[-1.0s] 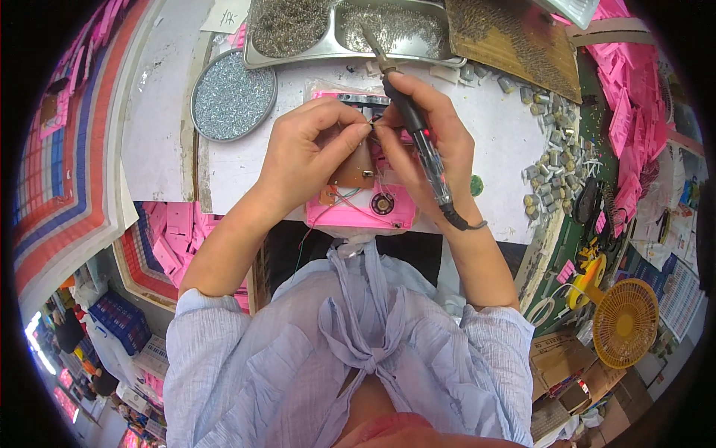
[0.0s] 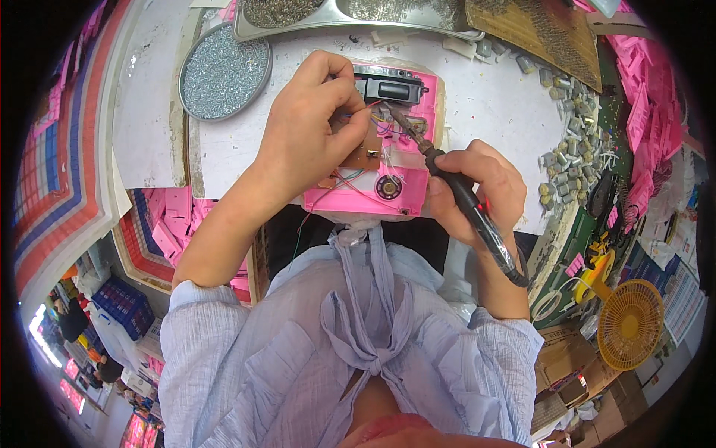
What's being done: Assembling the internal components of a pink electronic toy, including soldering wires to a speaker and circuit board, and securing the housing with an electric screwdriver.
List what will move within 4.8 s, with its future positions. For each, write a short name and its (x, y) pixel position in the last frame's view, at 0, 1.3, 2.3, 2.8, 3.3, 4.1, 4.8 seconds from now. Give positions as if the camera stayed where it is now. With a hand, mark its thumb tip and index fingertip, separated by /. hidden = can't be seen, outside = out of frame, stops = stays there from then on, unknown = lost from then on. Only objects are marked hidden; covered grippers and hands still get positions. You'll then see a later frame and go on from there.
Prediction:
black soldering iron: (459, 188) (460, 188) (456, 182) (456, 182) (476, 195) (496, 196) (507, 221)
thin red motor wire: (373, 105) (373, 103) (371, 104) (371, 104) (372, 104) (353, 103) (353, 103)
thin speaker wire: (365, 196) (365, 196) (365, 196) (365, 196) (365, 196) (386, 181) (403, 170)
left hand: (364, 115)/(349, 109) (365, 114)/(350, 108) (368, 110)/(355, 105) (363, 105)/(356, 100) (367, 107)/(355, 104) (372, 166)/(387, 150) (378, 165)/(382, 158)
right hand: (430, 176)/(445, 158) (429, 175)/(444, 156) (429, 166)/(435, 149) (429, 166)/(437, 150) (450, 182)/(463, 164) (473, 185)/(489, 169) (487, 221)/(498, 200)

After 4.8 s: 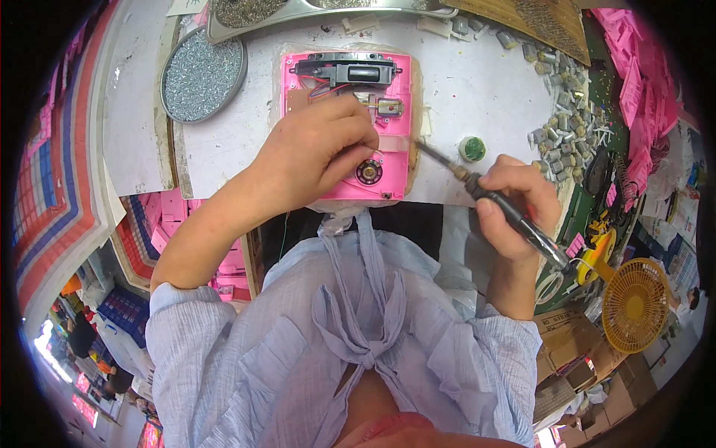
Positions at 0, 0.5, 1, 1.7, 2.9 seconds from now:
black soldering iron: (494, 199) (469, 204) (470, 196) (480, 204) (603, 237)
right hand: (474, 200)/(484, 177) (440, 204)/(442, 183) (438, 194)/(439, 173) (454, 199)/(457, 179) (605, 220)/(609, 214)

